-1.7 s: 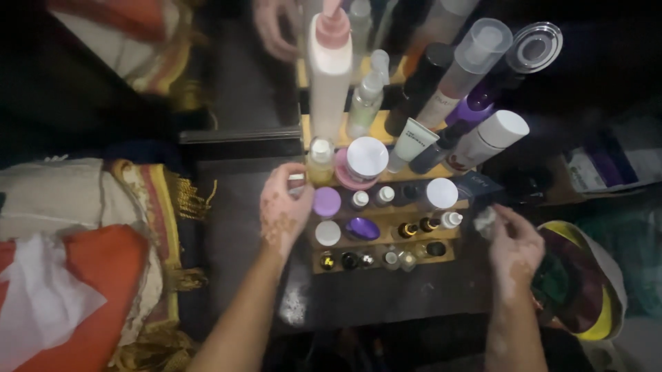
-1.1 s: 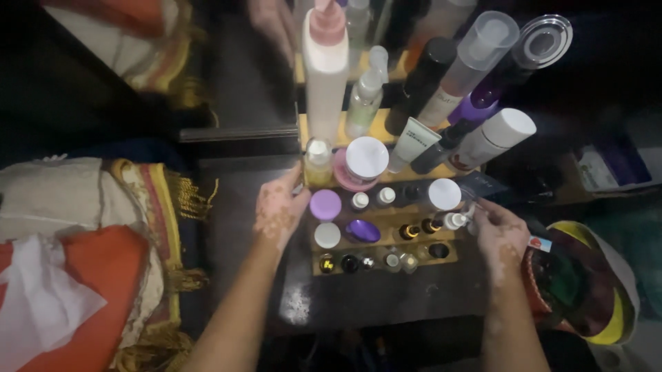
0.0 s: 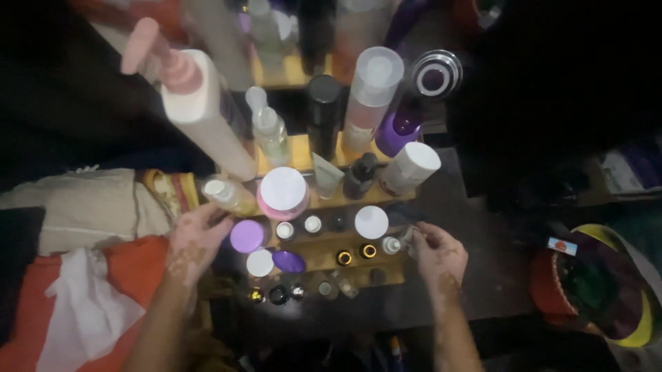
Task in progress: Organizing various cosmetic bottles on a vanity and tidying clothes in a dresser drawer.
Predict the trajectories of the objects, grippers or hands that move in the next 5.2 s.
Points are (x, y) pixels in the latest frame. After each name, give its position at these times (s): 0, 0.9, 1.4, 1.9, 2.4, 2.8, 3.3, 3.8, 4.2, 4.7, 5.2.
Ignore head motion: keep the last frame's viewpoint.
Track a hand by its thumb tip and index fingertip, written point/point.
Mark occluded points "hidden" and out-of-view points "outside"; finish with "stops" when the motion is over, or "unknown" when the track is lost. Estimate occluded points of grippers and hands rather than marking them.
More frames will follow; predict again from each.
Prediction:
wooden tiered rack of cosmetics: (316, 217) (314, 202) (314, 202) (314, 202) (314, 202) (314, 202) (314, 202) (314, 202) (314, 202) (314, 202) (324, 194)
crumpled white wipe: (411, 237) (399, 213) (426, 169) (433, 186) (440, 222) (487, 228) (467, 201) (429, 166) (399, 179) (406, 186) (413, 194)
left hand: (232, 218)/(232, 201) (236, 238)/(234, 235) (451, 213)/(454, 200) (442, 219)/(445, 204) (450, 230)/(454, 211) (451, 232)/(453, 213) (452, 228)/(451, 207) (439, 234)/(439, 214) (416, 227)/(409, 228) (157, 165)/(186, 155) (189, 162)/(219, 174)
right hand: (415, 231)/(419, 224) (411, 215)/(414, 205) (422, 173)/(430, 167) (443, 192)/(446, 179) (437, 238)/(440, 224) (490, 245)/(499, 219) (463, 205)/(473, 188) (432, 174)/(437, 155) (396, 176)/(398, 167) (414, 182)/(414, 169) (416, 200)/(417, 182)

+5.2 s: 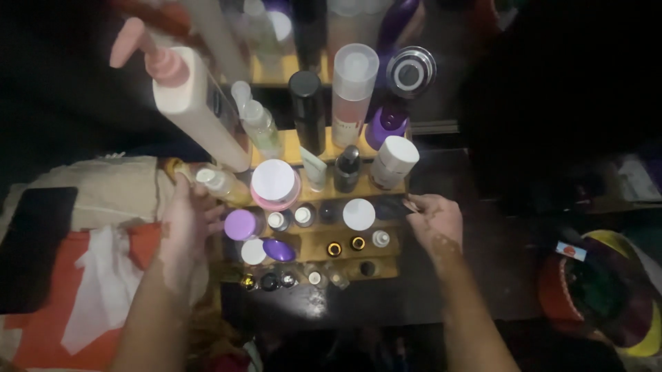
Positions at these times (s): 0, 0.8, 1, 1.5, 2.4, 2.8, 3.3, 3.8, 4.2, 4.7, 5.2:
wooden tiered rack of cosmetics: (312, 207) (350, 215) (363, 210) (369, 202) (423, 165) stops
crumpled white wipe: (412, 206) (454, 217) (471, 215) (396, 233) (238, 270) (234, 264) stops
wooden dresser drawer: hidden hidden hidden hidden hidden hidden hidden hidden (320, 326) (305, 337) (291, 362)
left hand: (178, 175)/(210, 186) (226, 175)/(259, 180) (239, 172)/(273, 174) (241, 166)/(277, 169) (163, 277)/(177, 266) (179, 348)/(199, 350) (256, 364)/(268, 359) (284, 359)/(293, 354) (276, 345)/(281, 344) (270, 339)/(270, 327) (264, 370)/outside
right hand: (408, 213)/(410, 195) (451, 230)/(453, 208) (465, 223)/(471, 209) (474, 211)/(482, 204) (185, 305)/(174, 286) (241, 353)/(247, 341) (326, 347)/(326, 345) (315, 336)/(310, 331) (325, 329)/(325, 329) (342, 328)/(349, 335) (362, 359)/outside

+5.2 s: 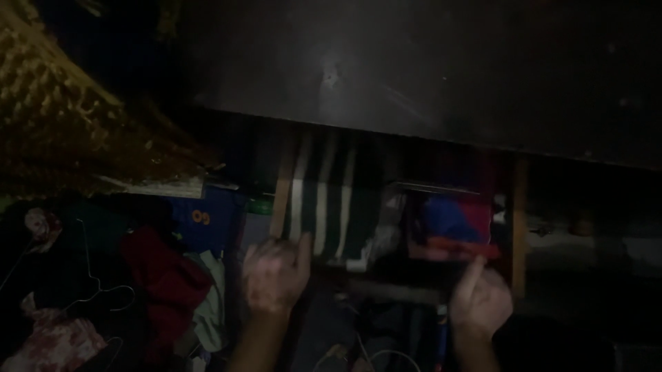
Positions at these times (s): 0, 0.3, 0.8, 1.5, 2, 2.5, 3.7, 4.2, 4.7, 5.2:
wooden dresser drawer: (398, 227) (405, 255) hidden hidden hidden hidden hidden hidden hidden hidden
dark green white-striped knit garment: (331, 212) (331, 212) (292, 242) (298, 253) (433, 140) outside (337, 75) stops
frosted zip bag of folded clothes: (385, 222) (385, 222) (385, 222) (365, 252) outside hidden hidden hidden hidden hidden
left hand: (307, 238)/(298, 261) (298, 284)/(293, 286) (266, 276)/(271, 242) (281, 260)/(267, 249) (216, 152)/(248, 117) unknown
right hand: (475, 261)/(466, 292) (470, 297)/(465, 308) (300, 242)/(311, 220) (350, 258)/(343, 224) outside unknown

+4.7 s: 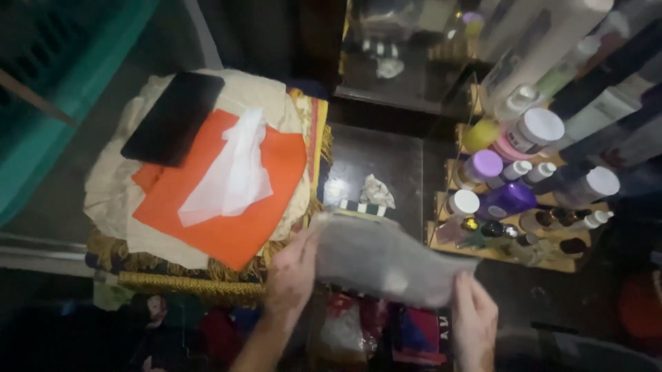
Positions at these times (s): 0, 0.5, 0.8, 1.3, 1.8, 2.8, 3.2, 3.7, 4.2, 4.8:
crumpled white wipe: (376, 192) (376, 192) (378, 180) (381, 160) (383, 140) (406, 202) (409, 101) (410, 153) (411, 219) (395, 245)
frosted zip bag of folded clothes: (391, 260) (374, 235) (364, 216) (348, 228) (325, 216) (321, 197) (333, 140) (338, 159) (367, 165) (362, 189)
left hand: (314, 240)/(319, 228) (319, 198)/(315, 193) (337, 242)/(319, 217) (323, 235)/(321, 204) (287, 217)/(294, 200) (281, 188)/(300, 175) (282, 170)/(297, 160) (306, 154)/(319, 147) (349, 150)/(330, 159) (324, 333)/(323, 331)
right hand: (463, 281)/(447, 283) (366, 292)/(355, 229) (372, 257)/(384, 206) (405, 206)/(380, 203) (373, 167)/(376, 145) (383, 230)/(387, 205) (386, 110)/(400, 101) (377, 174)/(380, 164) (408, 239)/(406, 237) (400, 331)/(403, 330)

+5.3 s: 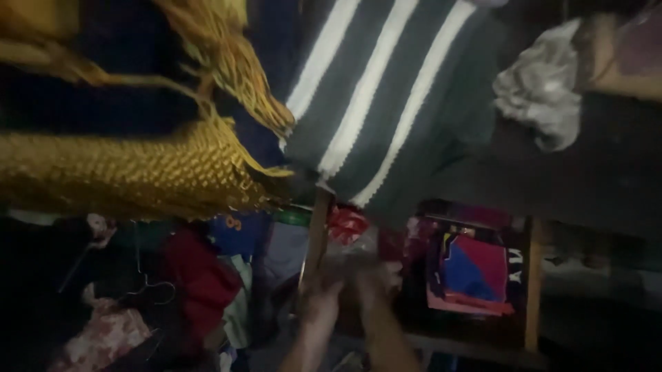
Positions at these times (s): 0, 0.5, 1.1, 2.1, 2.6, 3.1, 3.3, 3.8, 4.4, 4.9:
red garment in clear plastic bag: (349, 240) (346, 247) (344, 303) (279, 296) (299, 305) (318, 314) (323, 317) (333, 330) (335, 238) (372, 253)
black garment: hidden hidden (403, 287) (388, 276) (443, 247) (626, 151) (427, 137) stops
left hand: (339, 283)/(328, 271) (336, 265)/(340, 260) (324, 328)/(334, 313) (260, 304)/(283, 296) (270, 323)/(281, 308) (309, 341)/(315, 344) (303, 354)/(320, 346) (306, 331)/(302, 303) (359, 267)/(363, 252) (470, 290)/(433, 255)
right hand: (363, 262)/(373, 261) (347, 278)/(356, 265) (403, 306)/(412, 296) (413, 288)/(384, 277) unknown

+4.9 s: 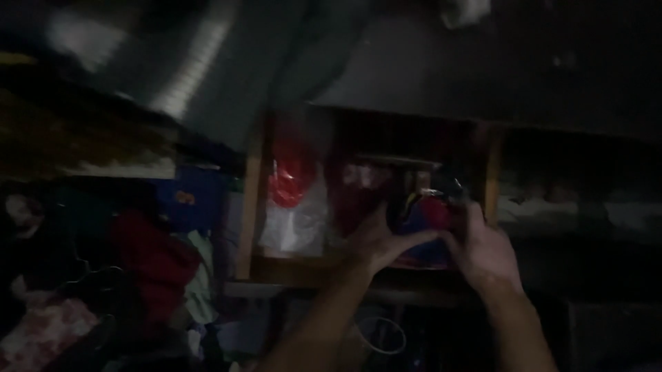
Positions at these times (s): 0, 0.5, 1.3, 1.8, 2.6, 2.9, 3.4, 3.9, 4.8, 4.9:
folded red and blue jersey stack: (424, 225) (434, 275) (299, 227) (275, 230) (273, 252) (322, 254) (275, 276) (334, 229) (325, 216) (319, 215)
blue garment with white logo: hidden (419, 230) (418, 245) (413, 246) (433, 278) (391, 278) (338, 276) (286, 227) (261, 210) (252, 214)
left hand: (423, 228)/(389, 201) (392, 277)/(399, 233) (294, 220)/(271, 205) (257, 222)/(258, 215) (277, 255)/(248, 266) (318, 272)/(316, 253) (257, 277)/(260, 239) (277, 237)/(268, 217) (243, 220)/(261, 203) (234, 222)/(253, 204)
right hand: (446, 237)/(460, 207) (441, 280)/(442, 226) (430, 249)/(433, 207) (424, 271)/(441, 214) (437, 320)/(443, 283) (401, 263)/(415, 268) (342, 269)/(345, 245) (404, 281)/(412, 256) (423, 255)/(430, 242) (399, 258)/(407, 251)

